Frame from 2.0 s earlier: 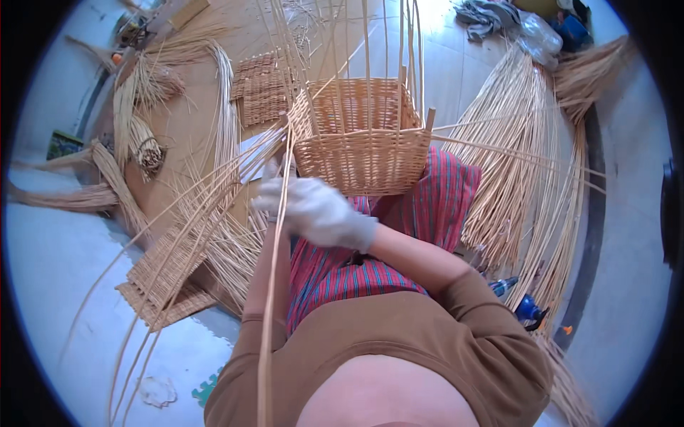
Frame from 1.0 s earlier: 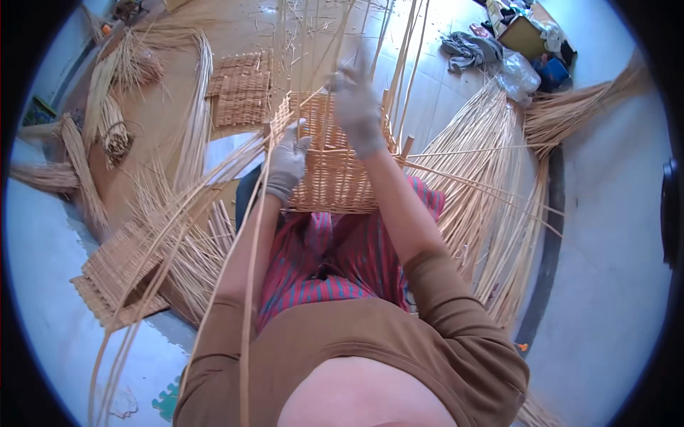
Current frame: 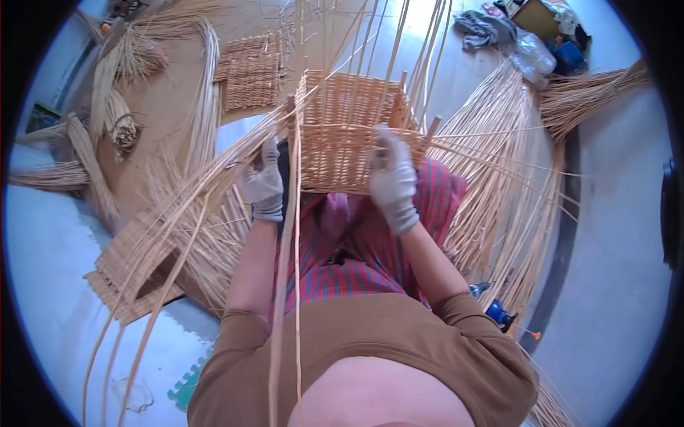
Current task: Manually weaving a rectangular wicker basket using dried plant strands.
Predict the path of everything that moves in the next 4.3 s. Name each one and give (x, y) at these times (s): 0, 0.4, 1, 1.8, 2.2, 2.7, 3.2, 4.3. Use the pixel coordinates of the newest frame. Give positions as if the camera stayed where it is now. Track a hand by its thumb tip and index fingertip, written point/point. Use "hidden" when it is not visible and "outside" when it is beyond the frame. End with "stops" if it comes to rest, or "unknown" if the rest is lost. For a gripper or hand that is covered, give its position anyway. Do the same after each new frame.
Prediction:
left hand: (270, 149)/(267, 149) (300, 153)/(270, 120) (315, 131)/(299, 118) (308, 122)/(305, 117) (333, 135)/(319, 124) (354, 116)/(345, 122) (390, 113)/(386, 108) (371, 115)/(374, 115)
right hand: (364, 154)/(369, 127) (293, 279)/(305, 261) (398, 126)/(396, 119) (389, 86)/(425, 55) (419, 144)/(418, 141) (433, 118)/(431, 108) (463, 144)/(466, 143) (407, 127)/(417, 122)

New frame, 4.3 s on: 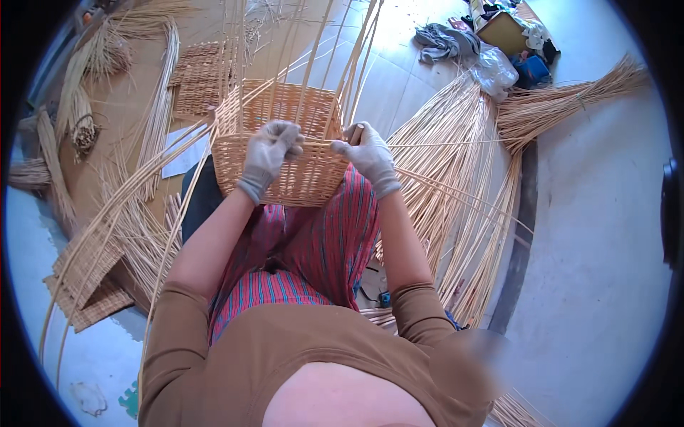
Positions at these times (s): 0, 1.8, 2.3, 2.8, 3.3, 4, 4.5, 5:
left hand: (297, 126)/(301, 126) (226, 164)/(217, 133) (227, 163)/(214, 139) (232, 161)/(225, 139) (261, 127)/(259, 125) (303, 158)/(310, 123) (299, 165)/(300, 139) (208, 173)/(208, 163)
right hand: (337, 138)/(349, 133) (220, 68)/(245, 51) (244, 74)/(263, 48) (315, 127)/(309, 128) (289, 80)/(307, 48) (351, 108)/(360, 91) (336, 156)/(350, 126) (201, 237)/(191, 219)

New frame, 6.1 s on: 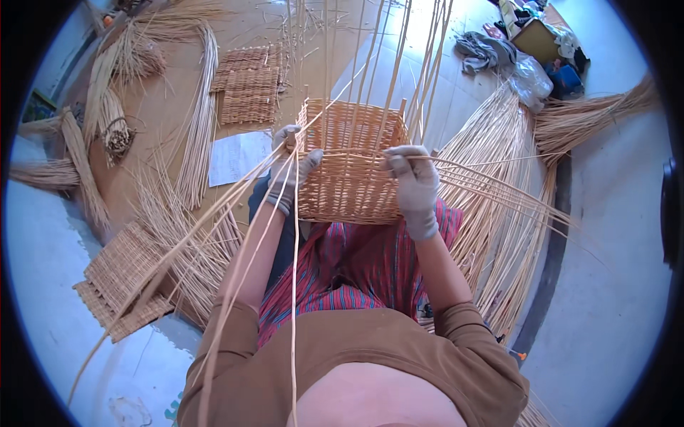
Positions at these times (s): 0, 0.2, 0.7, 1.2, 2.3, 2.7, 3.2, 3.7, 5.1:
left hand: (322, 156)/(299, 130) (318, 146)/(298, 129) (305, 158)/(288, 146) (357, 144)/(351, 151) (383, 181)/(407, 160) (282, 159)/(276, 153) (286, 175)/(268, 145) (312, 178)/(326, 146) (297, 179)/(295, 164)
right hand: (391, 150)/(390, 146) (331, 82)/(329, 64) (419, 164)/(421, 159) (395, 117)/(407, 99) (495, 168)/(492, 164) (336, 211)/(328, 202) (322, 168)/(315, 159) (363, 107)/(374, 78) (271, 217)/(263, 178)

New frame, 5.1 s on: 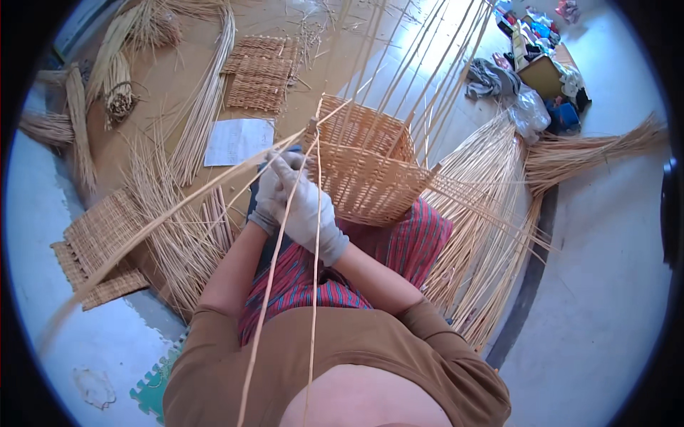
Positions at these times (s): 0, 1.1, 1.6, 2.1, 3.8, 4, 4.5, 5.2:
rectangular wicker basket: (363, 160) (365, 156) (358, 160) (356, 161) (349, 160) (366, 165) (352, 160) (355, 160)
left hand: (301, 167)/(301, 153) (312, 159)/(323, 139) (318, 154)/(321, 139) (322, 147)/(318, 137) (369, 129)/(355, 117) (374, 119)/(368, 111) (400, 159)/(396, 145) (372, 150)/(373, 144)
right hand: (274, 198)/(276, 156) (310, 224)/(311, 206) (400, 164)/(395, 164) (363, 104)/(372, 74) (413, 167)/(417, 159) (464, 182)/(470, 183) (480, 166)/(480, 157) (410, 161)/(433, 148)

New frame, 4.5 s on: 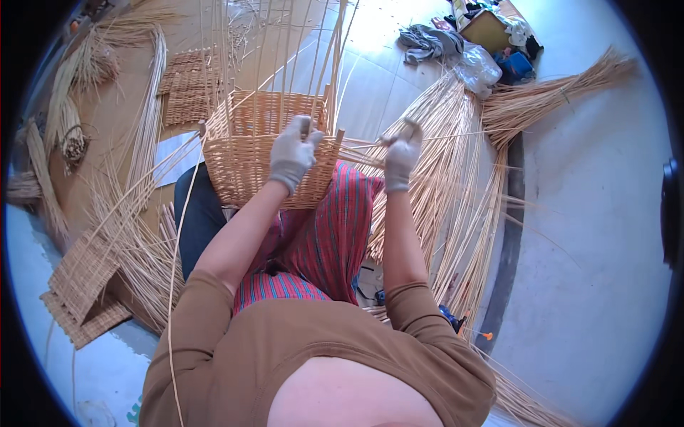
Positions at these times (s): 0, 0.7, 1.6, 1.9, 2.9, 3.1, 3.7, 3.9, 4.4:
rectangular wicker basket: (269, 147) (272, 147) (278, 148) (282, 150) (284, 151) (277, 148) stops
left hand: (318, 134)/(311, 122) (286, 132)/(287, 127) (216, 159)/(209, 132) (208, 159)/(207, 135) (220, 168)/(206, 141) (227, 163)/(209, 137) (244, 166)/(252, 128) (243, 163)/(253, 130) (297, 159)/(310, 132)
right hand: (410, 123)/(409, 114) (329, 135)/(355, 116) (228, 77)/(245, 87) (217, 85)/(227, 71) (215, 92)/(221, 75) (264, 108)/(246, 124) (278, 77)/(284, 59) (329, 127)/(351, 110) (378, 147)/(382, 131)

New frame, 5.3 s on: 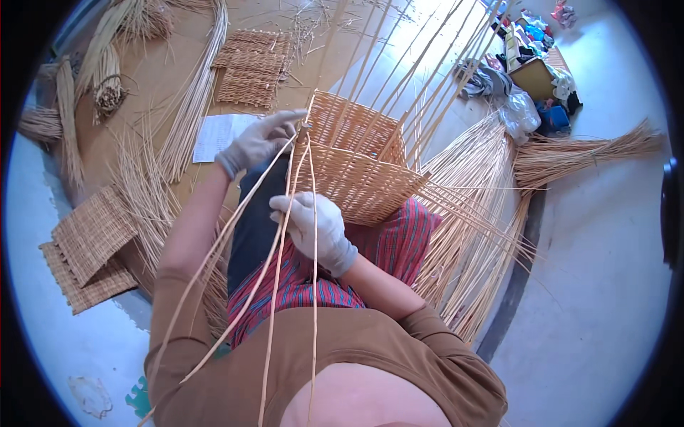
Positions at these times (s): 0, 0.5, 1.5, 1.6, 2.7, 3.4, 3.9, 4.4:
left hand: (291, 146)/(302, 129) (307, 144)/(304, 136) (353, 142)/(336, 145) (353, 144)/(338, 143) (304, 155)/(296, 135) (312, 167)/(327, 132) (366, 175)/(384, 151) (290, 139)/(283, 136)
right hand: (275, 219)/(277, 206) (360, 109)/(372, 88) (417, 135)/(444, 118) (425, 145)/(448, 132) (338, 188)/(339, 179) (388, 110)/(403, 88) (434, 149)/(446, 131) (334, 199)/(328, 188)

